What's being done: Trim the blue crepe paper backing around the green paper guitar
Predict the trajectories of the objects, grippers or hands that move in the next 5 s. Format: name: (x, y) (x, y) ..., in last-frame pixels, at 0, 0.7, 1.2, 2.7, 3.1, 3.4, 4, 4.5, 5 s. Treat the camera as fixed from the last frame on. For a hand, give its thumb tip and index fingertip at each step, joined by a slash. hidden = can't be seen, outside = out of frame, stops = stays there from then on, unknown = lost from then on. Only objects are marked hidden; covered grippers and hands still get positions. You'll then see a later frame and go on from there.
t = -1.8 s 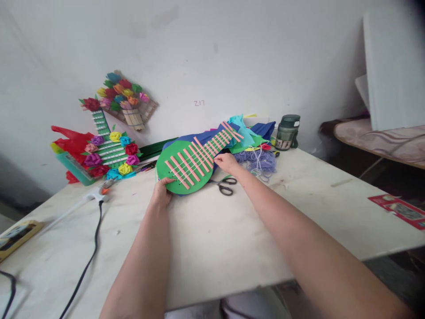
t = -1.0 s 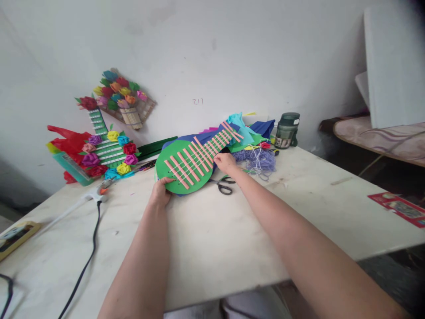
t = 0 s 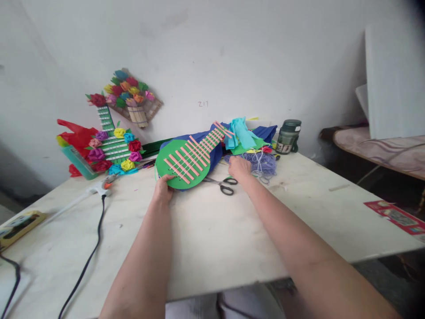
green paper guitar: (190, 160) (183, 157) (179, 156) (194, 154) (197, 151) (198, 155) (191, 162) (194, 164) (195, 162)
blue crepe paper backing: (212, 152) (206, 153) (201, 152) (215, 147) (216, 142) (186, 144) (178, 142) (180, 147) (182, 141)
black-handled scissors: (223, 184) (217, 181) (222, 178) (218, 163) (223, 161) stops
left hand: (175, 177)/(172, 167) (173, 175)/(170, 168) (171, 174)/(166, 165) (190, 172)/(189, 165) (187, 168)/(191, 164) (160, 164)/(160, 163) (171, 171)/(168, 164) (169, 167)/(164, 171) (174, 168)/(171, 171)
right hand: (232, 166)/(230, 163) (226, 185)/(220, 178) (228, 183)/(220, 180) (208, 164)/(216, 162) (212, 166)/(221, 160) (215, 165)/(223, 161) stops

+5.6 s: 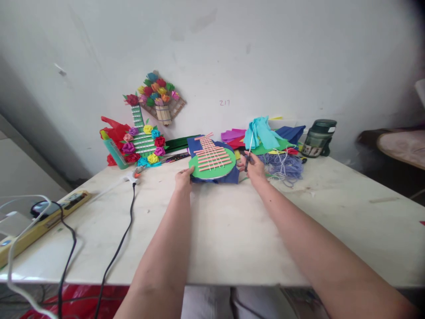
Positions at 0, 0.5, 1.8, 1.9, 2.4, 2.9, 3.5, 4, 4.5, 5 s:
green paper guitar: (212, 159) (212, 164) (216, 159) (215, 158) (220, 160) stops
blue crepe paper backing: (219, 152) (218, 157) (224, 158) (224, 158) (222, 162) stops
black-handled scissors: (248, 157) (231, 160) (225, 166) (226, 163) (238, 177) (235, 178) (231, 179) (230, 180) (227, 180) (226, 180)
left hand: (195, 166)/(191, 169) (197, 168)/(194, 168) (210, 167)/(210, 163) (209, 167)/(209, 164) (206, 166)/(206, 165) stops
right hand: (239, 156)/(242, 153) (224, 166)/(226, 162) (224, 172)/(224, 163) (223, 170)/(225, 161) (233, 176)/(232, 184) (231, 174)/(230, 185) (229, 174)/(227, 186) (227, 173)/(224, 185) (225, 174)/(222, 186) (222, 174)/(222, 185)

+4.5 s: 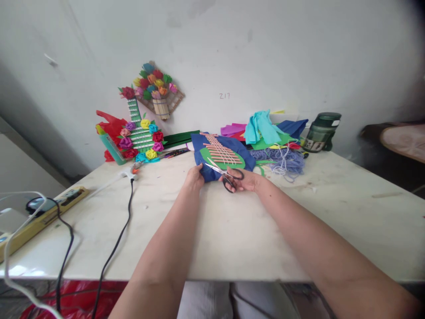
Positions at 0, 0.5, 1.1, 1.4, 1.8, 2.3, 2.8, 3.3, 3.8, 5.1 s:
black-handled scissors: (226, 175) (225, 176) (223, 175) (224, 176) (223, 175) (221, 175) (218, 172) (220, 174) (231, 168) (239, 177)
right hand: (224, 169)/(222, 181) (222, 170)/(221, 180) (219, 167)/(217, 179) (219, 168)/(219, 179) (218, 167)/(217, 178) (216, 166)/(216, 177) (215, 161)/(213, 175) (215, 163)/(215, 175) (225, 161)/(226, 171) (232, 175)/(235, 185)

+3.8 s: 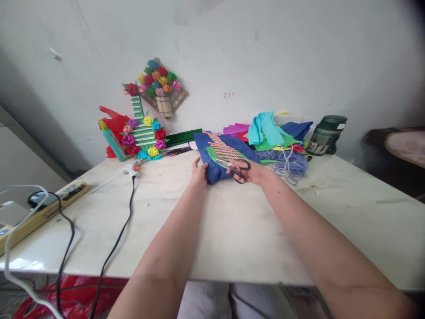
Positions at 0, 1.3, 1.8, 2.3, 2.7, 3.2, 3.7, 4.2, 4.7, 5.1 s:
black-handled scissors: (234, 168) (242, 177) (240, 179) (242, 179) (241, 178) (237, 178) (237, 179) (234, 179) (226, 179) (223, 180)
left hand: (209, 164)/(204, 157) (214, 164)/(209, 166) (217, 168)/(212, 169) unknown
right hand: (228, 161)/(229, 171) (235, 175)/(238, 185) (233, 177)/(236, 186) (236, 178)/(238, 186) (236, 176)/(237, 185) (229, 175)/(232, 185) (228, 175)/(232, 184) (225, 173)/(230, 185) (218, 170)/(222, 184) (216, 171)/(220, 183)

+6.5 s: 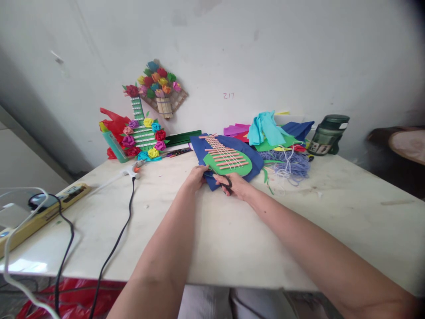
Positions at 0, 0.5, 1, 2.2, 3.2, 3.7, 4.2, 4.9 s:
black-handled scissors: (222, 181) (221, 182) (219, 180) (217, 180) (227, 178) (231, 181) (226, 180) (225, 178)
right hand: (212, 175)/(218, 184) (211, 175)/(216, 184) (209, 176)/(215, 184) (207, 176)/(216, 185) (221, 172)/(222, 182) (223, 175)/(226, 185) (218, 171)/(221, 183) (218, 169)/(220, 182)

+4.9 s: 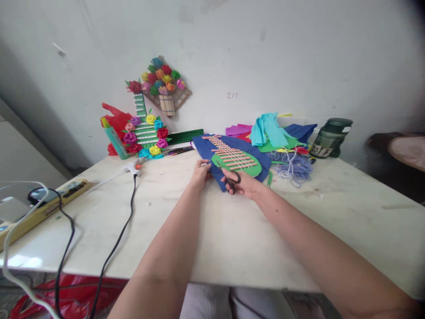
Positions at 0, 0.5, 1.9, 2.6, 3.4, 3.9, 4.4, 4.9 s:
left hand: (213, 164)/(209, 162) (213, 168)/(213, 164) (215, 162)/(213, 164) (216, 164)/(216, 162) (216, 166)/(216, 163) (216, 165)/(216, 162) (217, 164)/(210, 156) (221, 164)/(219, 156)

